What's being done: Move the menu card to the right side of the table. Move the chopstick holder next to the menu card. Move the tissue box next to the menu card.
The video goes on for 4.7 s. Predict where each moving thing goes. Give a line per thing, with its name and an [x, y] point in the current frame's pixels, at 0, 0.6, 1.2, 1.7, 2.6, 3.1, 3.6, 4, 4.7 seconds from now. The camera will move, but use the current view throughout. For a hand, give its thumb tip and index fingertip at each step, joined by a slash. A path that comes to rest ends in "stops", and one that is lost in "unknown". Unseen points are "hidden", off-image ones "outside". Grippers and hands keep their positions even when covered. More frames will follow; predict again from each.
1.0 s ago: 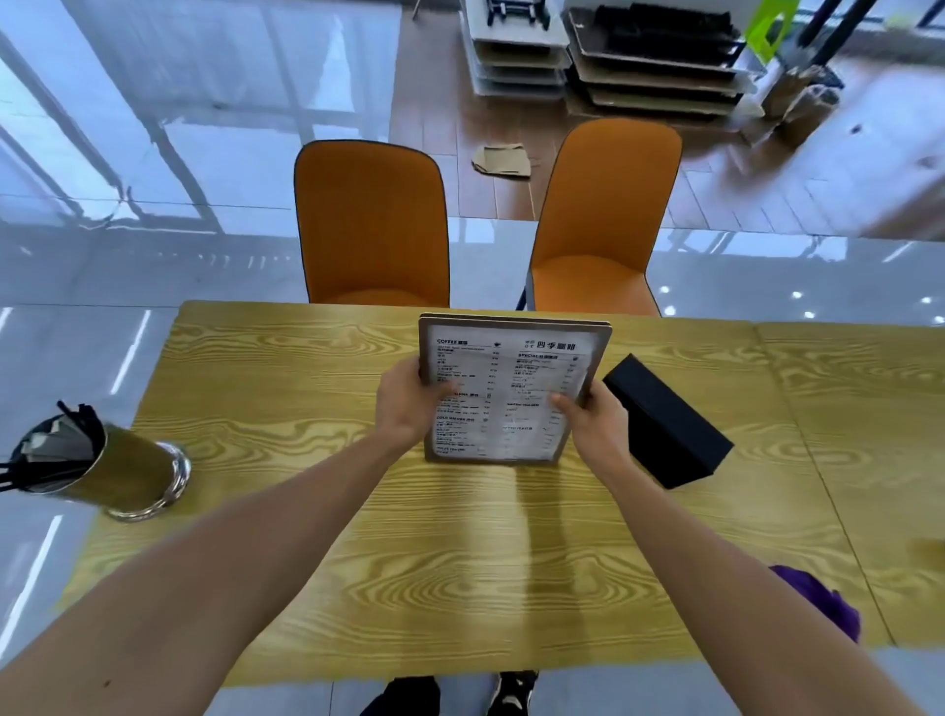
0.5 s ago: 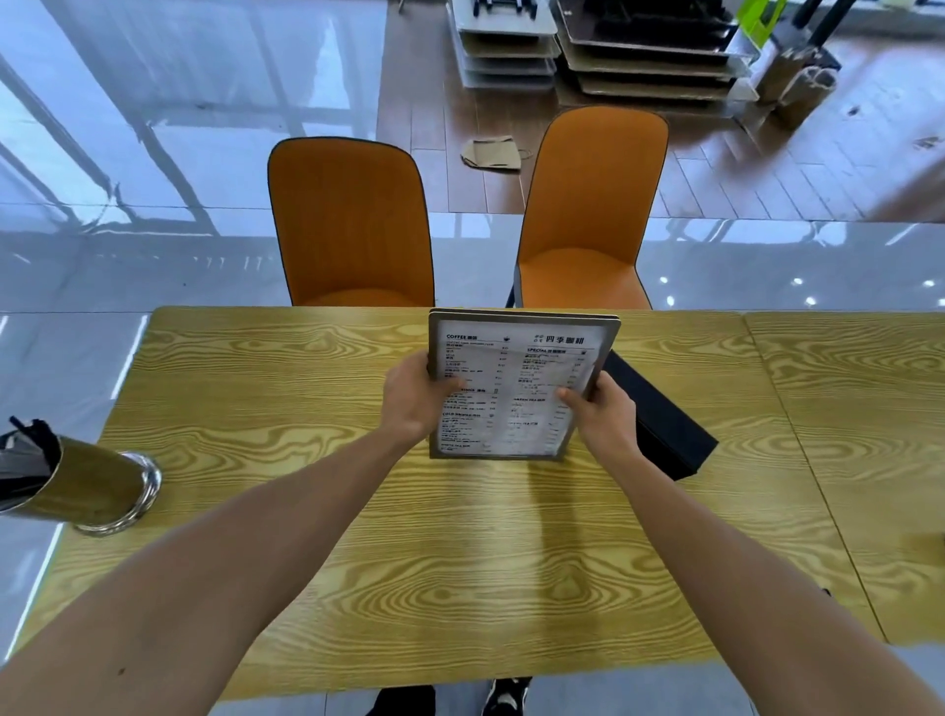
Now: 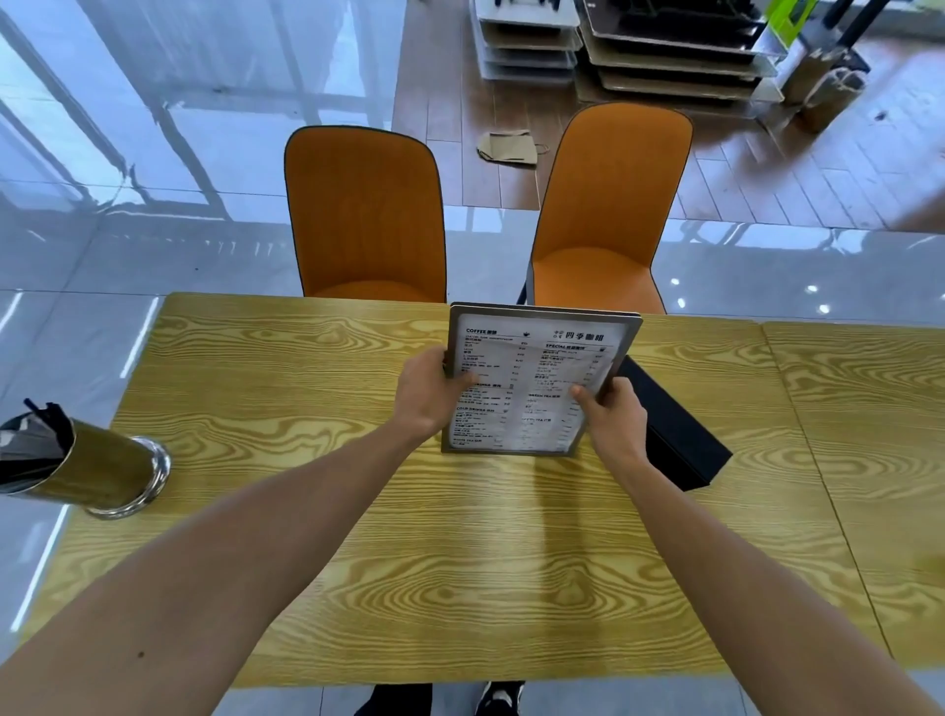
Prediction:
metal chopstick holder: [83, 465] [83, 465] [83, 465] [153, 438] [381, 423] [396, 418] [396, 411] stops
black tissue box: [675, 428] [675, 428] [675, 428] [675, 428] [675, 428] [675, 428] [675, 428] [675, 428] [641, 435]
left hand: [477, 373]/[465, 365] [249, 379]/[221, 368] [48, 497]/outside [125, 448]/[86, 428] [362, 434]/[344, 402] [377, 425]/[351, 392] [483, 482]/[466, 481] [660, 439]/[632, 403] [661, 389]/[622, 358]
right hand: [577, 387]/[595, 389] [296, 428]/[319, 392] [74, 491]/[85, 407] [134, 446]/[147, 393] [384, 429]/[409, 408] [402, 424]/[422, 415] [546, 451]/[539, 469] [699, 442]/[700, 450] [711, 433]/[695, 448]

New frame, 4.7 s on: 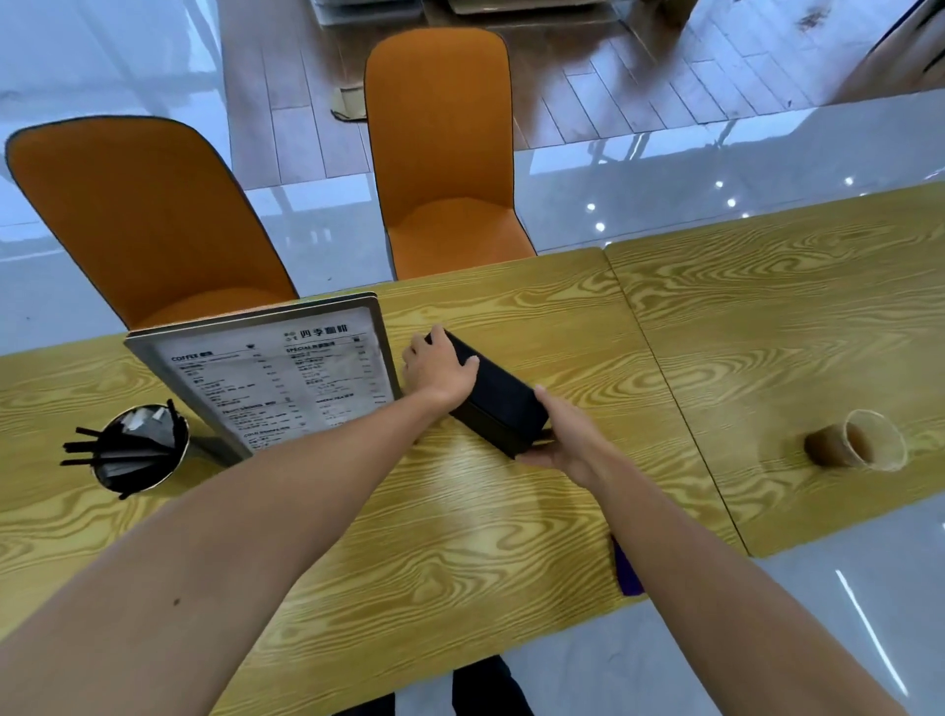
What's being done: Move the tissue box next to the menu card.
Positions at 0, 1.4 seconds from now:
left hand: [474, 355]/[435, 330] [415, 448]/[410, 441]
right hand: [532, 390]/[523, 407] [532, 412]/[545, 383]

